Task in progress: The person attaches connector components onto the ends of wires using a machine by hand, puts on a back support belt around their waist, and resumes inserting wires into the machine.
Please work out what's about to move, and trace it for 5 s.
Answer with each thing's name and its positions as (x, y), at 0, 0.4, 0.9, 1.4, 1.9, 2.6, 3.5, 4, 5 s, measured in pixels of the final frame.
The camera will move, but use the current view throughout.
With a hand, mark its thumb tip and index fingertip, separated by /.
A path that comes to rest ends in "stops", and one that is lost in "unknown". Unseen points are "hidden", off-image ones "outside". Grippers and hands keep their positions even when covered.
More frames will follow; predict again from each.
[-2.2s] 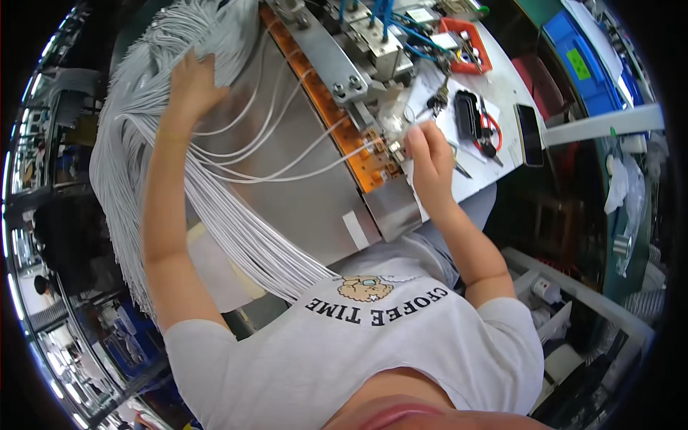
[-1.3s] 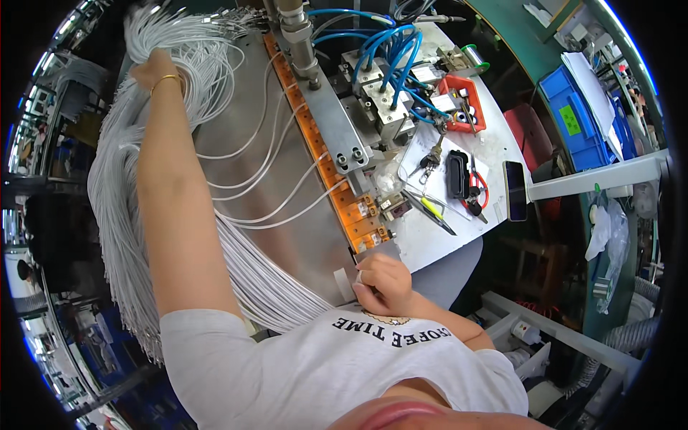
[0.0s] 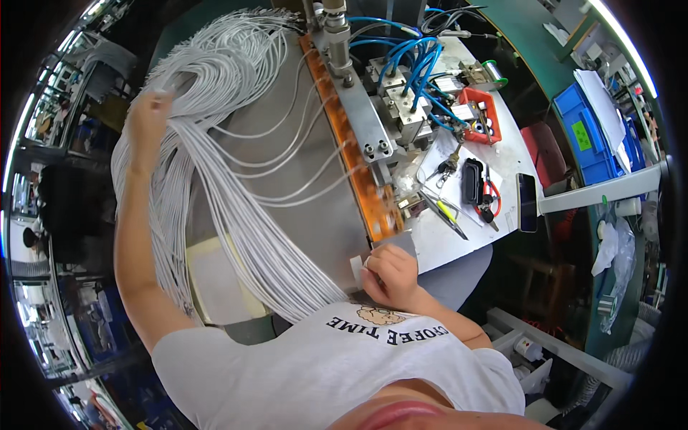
bunch of white wires with stripped ends: (245, 231) (245, 210) (260, 234) (234, 203) (249, 184) (253, 186) (260, 187) (264, 186) (252, 195)
left hand: (169, 96)/(162, 95) (329, 281)/(333, 237) (213, 191)/(220, 180) (333, 210)/(332, 201) (365, 205)/(361, 200) (365, 201)/(360, 198) (372, 206)/(361, 212) (374, 205)/(369, 207) (355, 208)/(349, 204)
right hand: (363, 267)/(368, 267) (375, 265)/(376, 267) (410, 284)/(405, 287) (408, 221)/(406, 218) (374, 201)/(376, 195) (377, 198)/(380, 201) (379, 203)/(382, 198) (378, 211)/(381, 207) (389, 190)/(394, 192)

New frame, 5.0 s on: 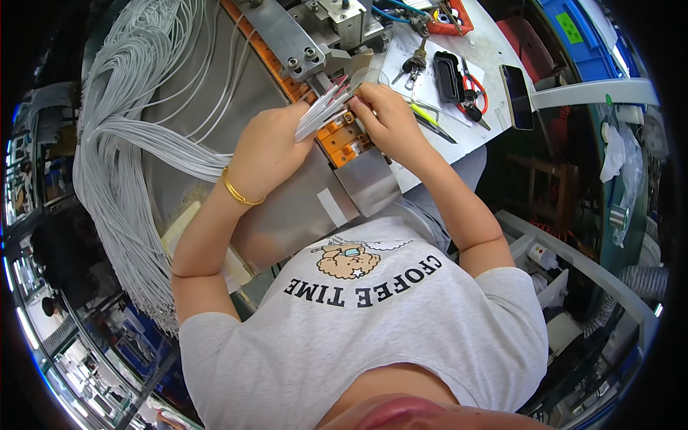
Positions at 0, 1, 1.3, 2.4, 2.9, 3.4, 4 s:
bunch of white wires with stripped ends: (188, 155) (181, 146) (176, 147) (180, 153) (179, 150) stops
left hand: (313, 131)/(307, 128) (329, 135)/(322, 141) (327, 133)/(316, 147) (315, 126)/(308, 121) (318, 119)/(314, 116) (329, 132)/(320, 138) (330, 132)/(326, 134)
right hand: (352, 102)/(360, 103) (338, 130)/(339, 120) (337, 136)/(337, 126) (354, 100)/(364, 106) (361, 97)/(369, 105) (343, 129)/(343, 117) (349, 125)/(349, 116)

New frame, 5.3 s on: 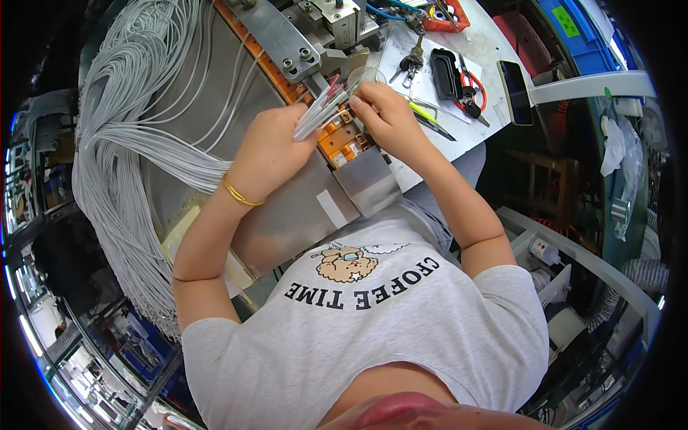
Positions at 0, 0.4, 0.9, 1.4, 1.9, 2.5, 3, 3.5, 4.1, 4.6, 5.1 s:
bunch of white wires with stripped ends: (185, 161) (187, 162) (182, 158) (179, 154) (183, 157) (186, 152) (168, 149) (180, 157) (181, 157) (182, 158) (176, 158)
left hand: (318, 133)/(311, 129) (316, 134)/(311, 129) (313, 122)/(307, 118) (327, 133)/(320, 138) (333, 130)/(326, 117) (325, 118)/(321, 124) (308, 109)/(302, 108) (325, 119)/(313, 130) (334, 132)/(328, 125) (327, 126)/(320, 130) (309, 120)/(299, 119)
right hand: (354, 103)/(357, 105) (359, 102)/(356, 98) (352, 103)/(356, 103) (343, 111)/(348, 104) (340, 127)/(340, 120) (341, 124)/(346, 118) (355, 99)/(363, 104) (349, 103)/(358, 112) (340, 131)/(341, 125) (340, 121)/(345, 114) (349, 97)/(361, 104)

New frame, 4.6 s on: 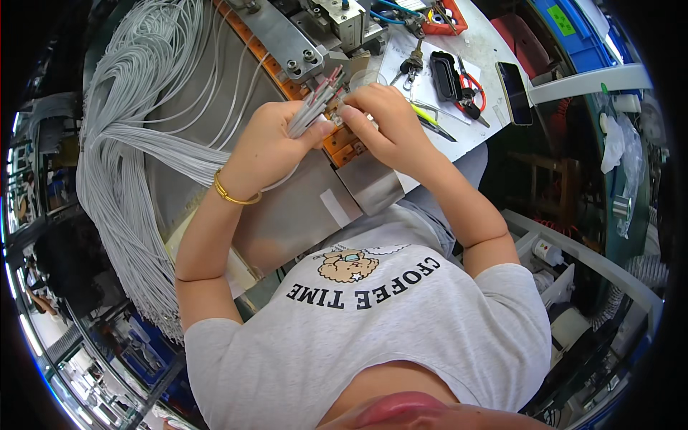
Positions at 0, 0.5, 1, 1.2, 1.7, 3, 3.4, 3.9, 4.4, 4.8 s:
left hand: (329, 126)/(322, 131) (312, 122)/(302, 120) (318, 124)/(310, 122) (328, 130)/(315, 137) (331, 129)/(321, 126) (316, 120)/(308, 121) (308, 133)/(304, 128) (314, 132)/(309, 125) (312, 134)/(311, 124) (323, 126)/(316, 133)
right hand: (342, 121)/(346, 115) (350, 99)/(362, 106) (354, 99)/(366, 108) (340, 114)/(348, 111) (339, 129)/(338, 117) (337, 116)/(345, 120) (348, 104)/(360, 109) (351, 102)/(360, 117) (350, 103)/(360, 118) (353, 99)/(359, 100)

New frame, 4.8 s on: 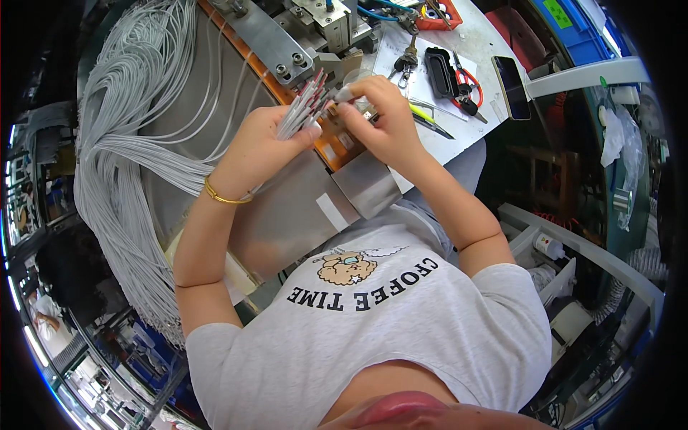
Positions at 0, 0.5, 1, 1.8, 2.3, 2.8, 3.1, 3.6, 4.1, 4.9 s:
bunch of white wires with stripped ends: (175, 169) (175, 168) (186, 165) (182, 169) (190, 173) (186, 172) (177, 166) (177, 165) (177, 165) (183, 171)
left hand: (318, 130)/(311, 137) (327, 135)/(317, 139) (328, 124)/(318, 126) (315, 135)/(309, 134) (313, 134)/(305, 135) (305, 124)/(299, 116) (322, 132)/(316, 136) (325, 139)/(316, 144) (326, 139)/(321, 129) (311, 137)/(303, 136)
right hand: (347, 101)/(354, 101) (336, 133)/(338, 124) (336, 119)/(334, 120) (348, 105)/(353, 106) (346, 103)/(352, 102) (350, 102)/(358, 110) (337, 112)/(344, 106) (339, 130)/(342, 119) (341, 125)/(340, 116) (348, 101)/(359, 106)

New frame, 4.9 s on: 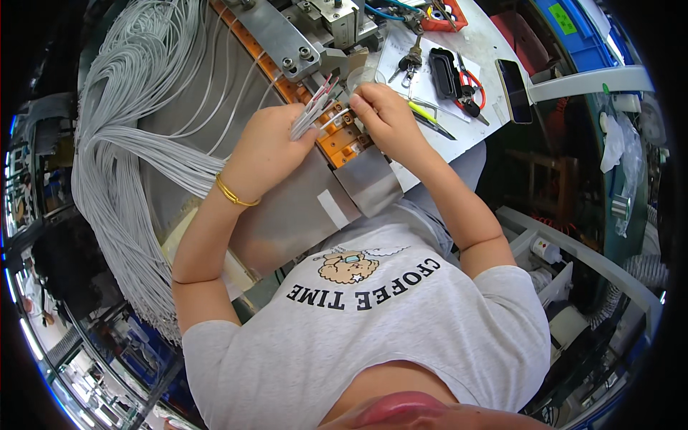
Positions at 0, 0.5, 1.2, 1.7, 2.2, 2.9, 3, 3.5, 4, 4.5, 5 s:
left hand: (314, 133)/(306, 131) (317, 129)/(308, 124) (332, 128)/(325, 131) (333, 127)/(330, 125) (331, 119)/(326, 125) (322, 126)/(315, 119) (326, 123)/(319, 125) (315, 109)/(309, 120) (314, 118)/(313, 122) (320, 126)/(317, 131) (331, 129)/(326, 116)
right hand: (352, 97)/(363, 103) (351, 97)/(362, 109) (343, 128)/(345, 115) (338, 132)/(337, 121) (344, 108)/(352, 104) (352, 97)/(363, 108) (360, 91)/(368, 97) (364, 105)/(366, 98) (359, 100)/(364, 91) (358, 98)/(368, 92) (342, 125)/(345, 116)

